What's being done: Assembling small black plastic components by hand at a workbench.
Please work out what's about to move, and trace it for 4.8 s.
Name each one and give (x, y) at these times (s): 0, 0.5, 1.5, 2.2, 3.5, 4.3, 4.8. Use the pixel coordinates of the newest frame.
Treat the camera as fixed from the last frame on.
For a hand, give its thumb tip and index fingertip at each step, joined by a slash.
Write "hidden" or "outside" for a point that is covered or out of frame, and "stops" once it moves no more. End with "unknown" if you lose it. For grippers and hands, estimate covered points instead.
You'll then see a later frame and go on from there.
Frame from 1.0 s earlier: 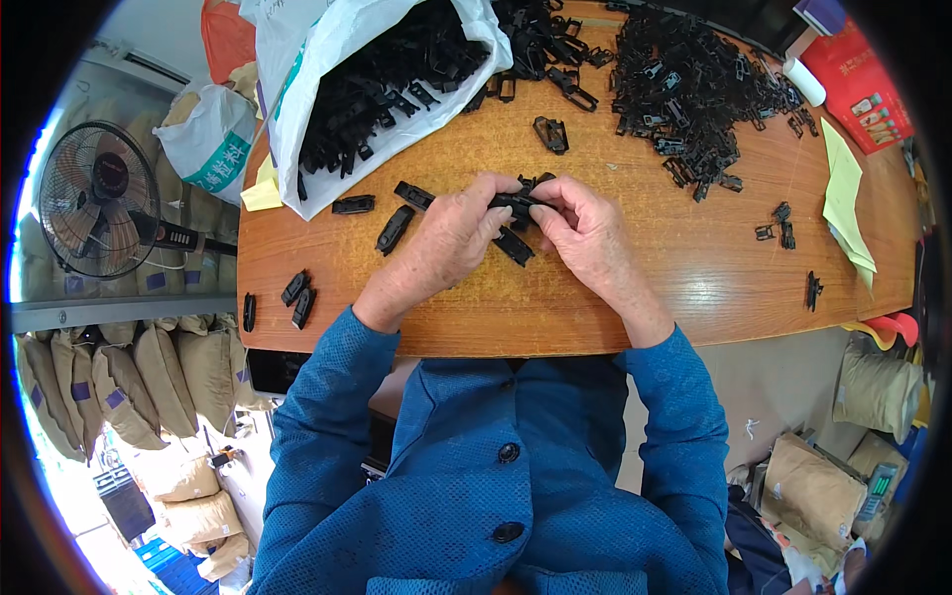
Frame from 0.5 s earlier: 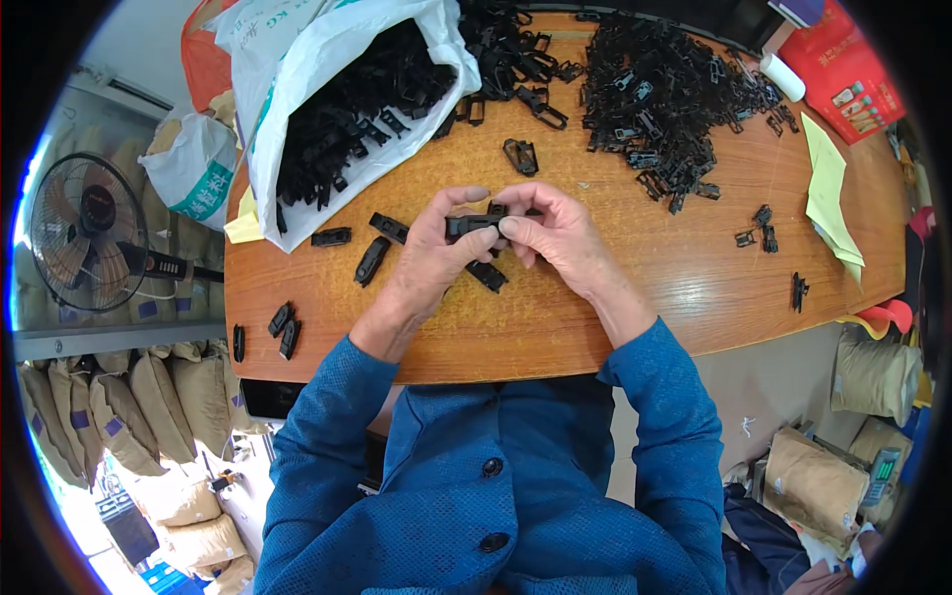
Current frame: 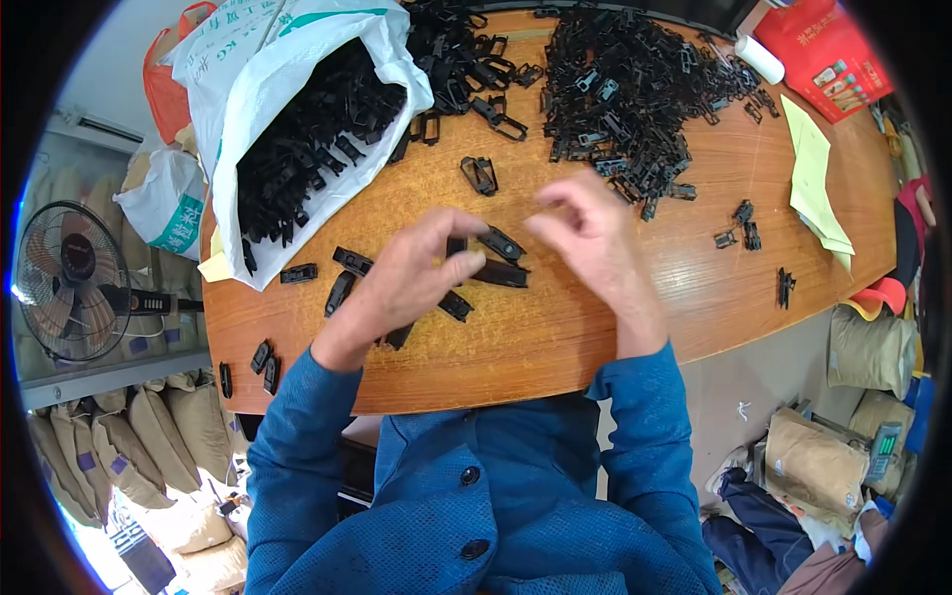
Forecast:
black plastic clip frame: (472, 176) (474, 172) (488, 275) (481, 216) (464, 241) (458, 246) (442, 235)
small black clip insert: hidden (610, 166) (487, 271) (480, 217) (464, 243) hidden hidden
black plastic clip cover: hidden hidden hidden hidden (431, 238) (449, 248) (434, 236)
left hand: (469, 254)/(477, 220) (464, 178)/(464, 166) (476, 273)/(502, 238) (477, 215)/(471, 220) (434, 255)/(437, 229) (472, 260)/(467, 210) (458, 240)/(449, 190)
right hand: (542, 218)/(545, 203) (614, 191)/(611, 186) (519, 299)/(510, 303) (498, 226)/(491, 205) (483, 242)/(477, 229) (483, 252)/(472, 240) (464, 230)/(467, 222)

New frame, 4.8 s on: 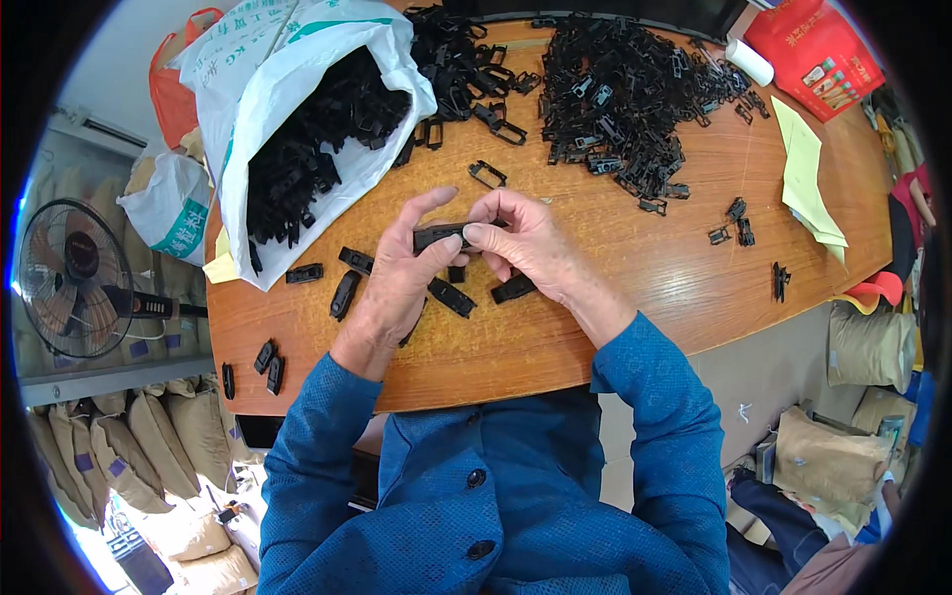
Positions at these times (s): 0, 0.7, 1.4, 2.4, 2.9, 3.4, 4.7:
black plastic clip frame: (445, 237) (507, 217) stops
black plastic clip frame: (488, 174) (490, 175) (482, 187) (486, 208) (489, 208) (502, 201) (417, 306)
small black clip insert: hidden hidden (548, 144) (496, 208) (493, 208) (502, 202) (422, 304)
black plastic clip cover: hidden hidden hidden hidden hidden (371, 129) (396, 305)
left hand: (461, 240)/(451, 193) (477, 186)/(480, 161) (486, 203)/(479, 179) (487, 224)/(484, 196) (496, 204)/(489, 196) (384, 139)/(374, 127) (374, 300)/(377, 285)
right hand: (467, 231)/(469, 223) (557, 157)/(566, 151) (556, 161)/(556, 144) (515, 216)/(507, 206) (505, 222)/(500, 201) (516, 210)/(511, 189) (437, 299)/(436, 294)

